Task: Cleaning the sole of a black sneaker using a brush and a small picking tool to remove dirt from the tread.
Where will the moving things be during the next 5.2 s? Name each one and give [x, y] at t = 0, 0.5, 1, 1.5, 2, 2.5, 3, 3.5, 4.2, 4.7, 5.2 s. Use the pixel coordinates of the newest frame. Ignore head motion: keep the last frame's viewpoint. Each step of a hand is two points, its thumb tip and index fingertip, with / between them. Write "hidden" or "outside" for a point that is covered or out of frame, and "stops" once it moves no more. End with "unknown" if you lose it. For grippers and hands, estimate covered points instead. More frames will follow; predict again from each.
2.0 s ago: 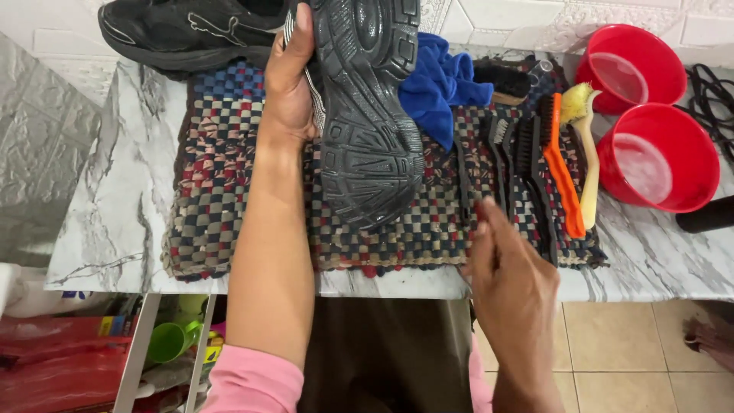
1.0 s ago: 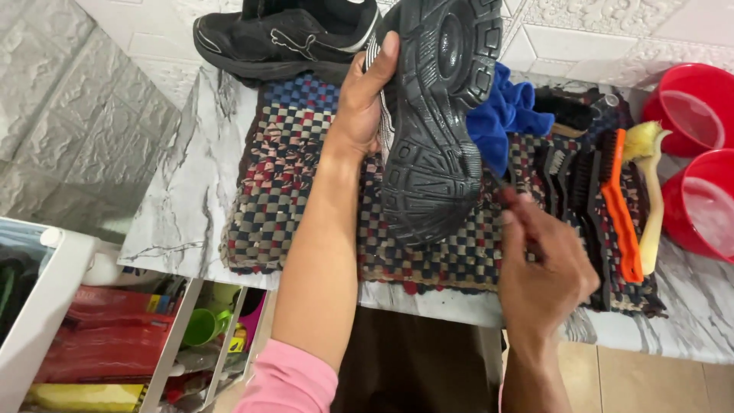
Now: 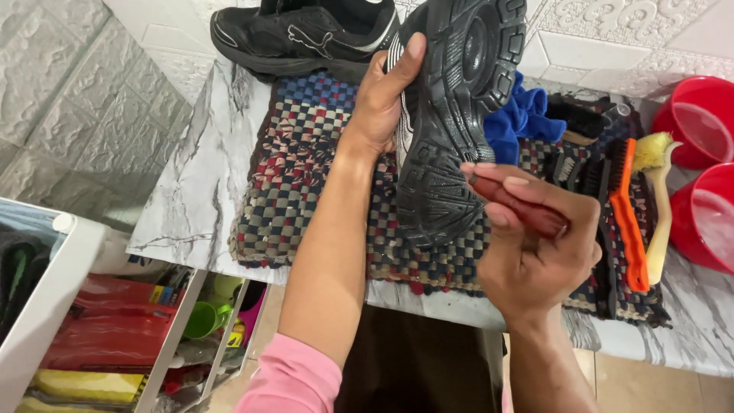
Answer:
black sneaker: [456, 120] [457, 118] [458, 120] [458, 120] [458, 119] [459, 120] [455, 119] [453, 125] [450, 134] stops
red-handled metal pick: [505, 197] [492, 216] [504, 211] [475, 237] [461, 246] [446, 255] [507, 235] [532, 256] [537, 274] [486, 263] [476, 218]
left hand: [420, 41]/[438, 68] [423, 47]/[394, 77] [423, 44]/[409, 71] [424, 45]/[408, 63] [423, 46]/[420, 74] [428, 45]/[401, 88] [429, 46]/[394, 85] [425, 45]/[432, 78] [425, 49]/[447, 52] [428, 52]/[441, 35] [436, 54]/[433, 23]
right hand: [502, 201]/[518, 190] [484, 211]/[500, 212] [505, 223]/[526, 204] [466, 241]/[490, 234] [467, 241]/[444, 250] [442, 247]/[460, 270] [498, 236]/[537, 231] [523, 258]/[553, 259] [525, 263]/[538, 265] [469, 255]/[485, 252] [486, 224]/[486, 223]

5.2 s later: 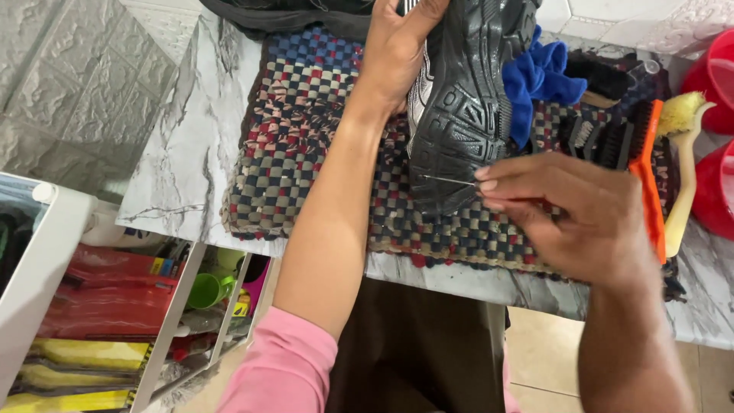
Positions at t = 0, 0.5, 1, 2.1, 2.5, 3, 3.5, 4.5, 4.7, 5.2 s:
black sneaker: [464, 94] [462, 94] [440, 82] [439, 71] [440, 66] [433, 66] [429, 71] [439, 66] stops
red-handled metal pick: [487, 186] [530, 220] [518, 216] [523, 243] [535, 229] [549, 214] [604, 200] hidden hidden [575, 197]
left hand: outside outside outside/[420, 5] outside outside outside outside outside outside outside
right hand: [498, 193]/[499, 191] [519, 220]/[532, 207] [499, 210]/[513, 198] [476, 209]/[472, 206] [522, 215]/[460, 211] [527, 205]/[530, 194] [607, 212]/[615, 197] [572, 250]/[570, 197] [578, 217]/[586, 172] [577, 219]/[593, 184]

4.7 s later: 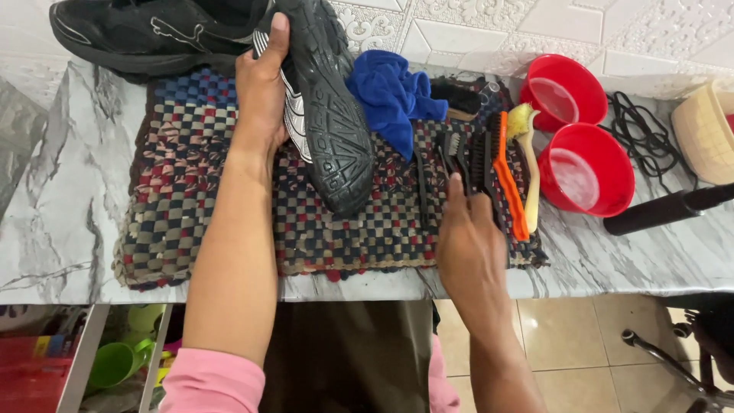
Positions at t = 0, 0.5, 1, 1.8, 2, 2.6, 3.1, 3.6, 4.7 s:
black sneaker: [323, 103] [322, 101] [324, 106] [324, 101] [328, 100] [313, 79] [322, 79] [314, 77] [406, 93]
red-handled metal pick: hidden [455, 197] [424, 214] [401, 235] [387, 253] [437, 178] [438, 187] stops
large black scrub brush: [483, 170] [483, 170] [483, 170] [483, 170] [483, 170] [483, 170] [474, 147] [339, 155] outside
left hand: [283, 21]/[301, 14] [280, 20]/[295, 21] [281, 22]/[305, 27] [281, 18]/[303, 19] [284, 18]/[305, 23] [250, 13]/outside [273, 14]/[295, 16] [264, 10]/[288, 21] [289, 58]/[305, 11]
right hand: [461, 213]/[459, 176] [461, 215]/[467, 185] [412, 215]/[416, 203] [382, 234]/[389, 221] [367, 249]/[367, 236] [448, 185]/[442, 180] [473, 194]/[479, 168] [379, 205]/[365, 175] [508, 4]/[487, 27]

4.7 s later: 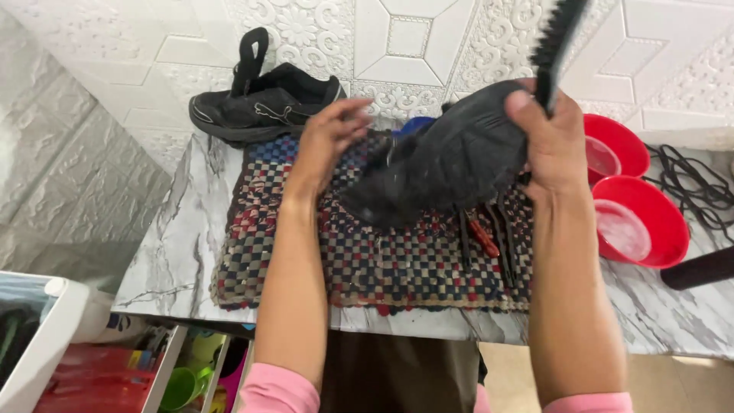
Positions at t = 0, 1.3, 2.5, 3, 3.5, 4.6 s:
black sneaker: [447, 155] [433, 123] [406, 119] [398, 122] [396, 121] [382, 120]
large black scrub brush: [550, 69] [485, 51] [464, 121] [458, 140] [451, 142] [428, 160]
left hand: [355, 131]/[369, 98] [441, 152]/[436, 104] [417, 136]/[400, 100] [408, 115]/[391, 97] [363, 108]/[375, 104] [323, 104]/[339, 133]
right hand: [529, 89]/[514, 105] [513, 68]/[506, 36] [467, 151]/[476, 118] [448, 181]/[461, 143] [453, 187]/[455, 150] [462, 192]/[447, 165]

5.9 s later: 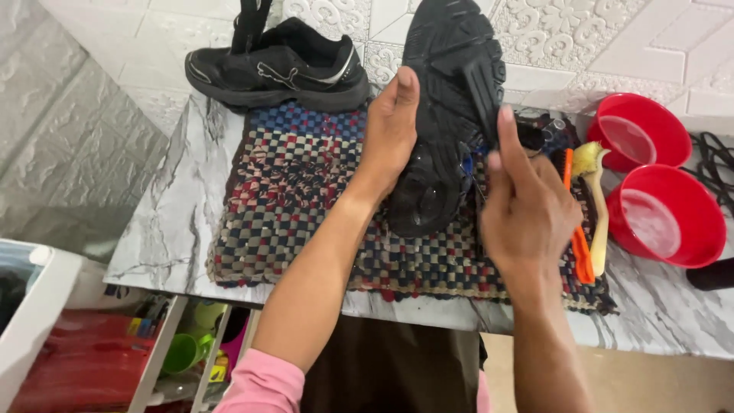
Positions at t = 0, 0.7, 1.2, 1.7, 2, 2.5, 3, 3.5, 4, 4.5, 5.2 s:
black sneaker: [445, 115] [452, 128] [457, 122] [461, 123] [463, 125] [457, 122] [457, 125] [462, 127] [455, 128] [463, 123] [452, 126]
red-handled metal pick: hidden [494, 218] [554, 174] [530, 173] [531, 178] [510, 161] [484, 188] [489, 199] [492, 208] [464, 229] [464, 229]
large black scrub brush: [490, 115] [551, 200] [537, 199] [537, 199] [537, 199] [537, 199] [537, 199] [537, 199] [537, 199] [537, 199] [539, 213]
left hand: [406, 74]/[400, 109] [419, 83]/[406, 120] [421, 82]/[415, 117] [432, 85]/[427, 117] [440, 89]/[436, 119] [426, 84]/[419, 118] [425, 84]/[422, 117] [431, 89]/[428, 122] [424, 88]/[409, 121] [431, 87]/[421, 120] [414, 84]/[404, 120]
right hand: [499, 155]/[509, 120] [553, 223]/[562, 227] [556, 194]/[563, 161] [516, 170]/[516, 156] [544, 182]/[506, 160] [515, 165]/[510, 162] [487, 199]/[489, 180] [498, 181]/[503, 157] [495, 207]/[501, 189] [450, 148]/[535, 89] [537, 222]/[555, 226]

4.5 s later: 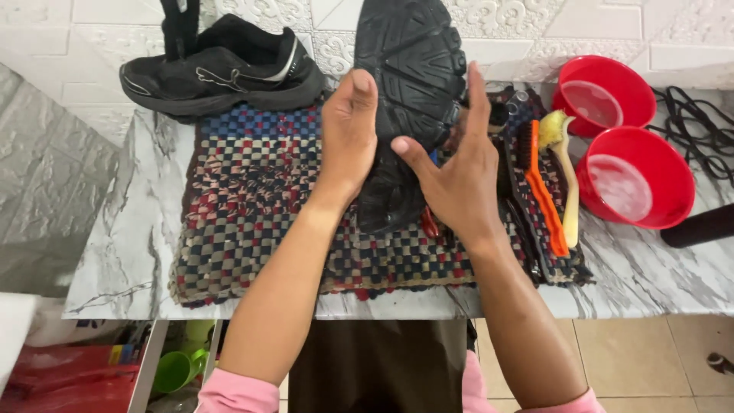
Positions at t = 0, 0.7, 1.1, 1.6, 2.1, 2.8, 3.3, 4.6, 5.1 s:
black sneaker: [407, 112] [398, 116] [391, 105] [393, 107] [405, 111] [411, 107] [387, 110] [422, 111] [409, 115]
large black scrub brush: [518, 206] [506, 194] [443, 114] [402, 137] outside [558, 134] [520, 163] hidden [494, 179]
left hand: [364, 79]/[365, 113] [348, 77]/[350, 115] [343, 73]/[345, 115] [327, 79]/[346, 116] [354, 114]/[335, 74] [389, 102]/[391, 48] [402, 121]/[364, 40] [422, 140]/[415, 59] [408, 129]/[393, 53]
right hand: [399, 140]/[478, 67] [506, 202]/[525, 204] [465, 158]/[461, 156] [448, 140]/[413, 129] [475, 26]/outside [554, 160]/[567, 114] [531, 189]/[533, 172] [454, 173]/[488, 121] [438, 220]/[462, 163]

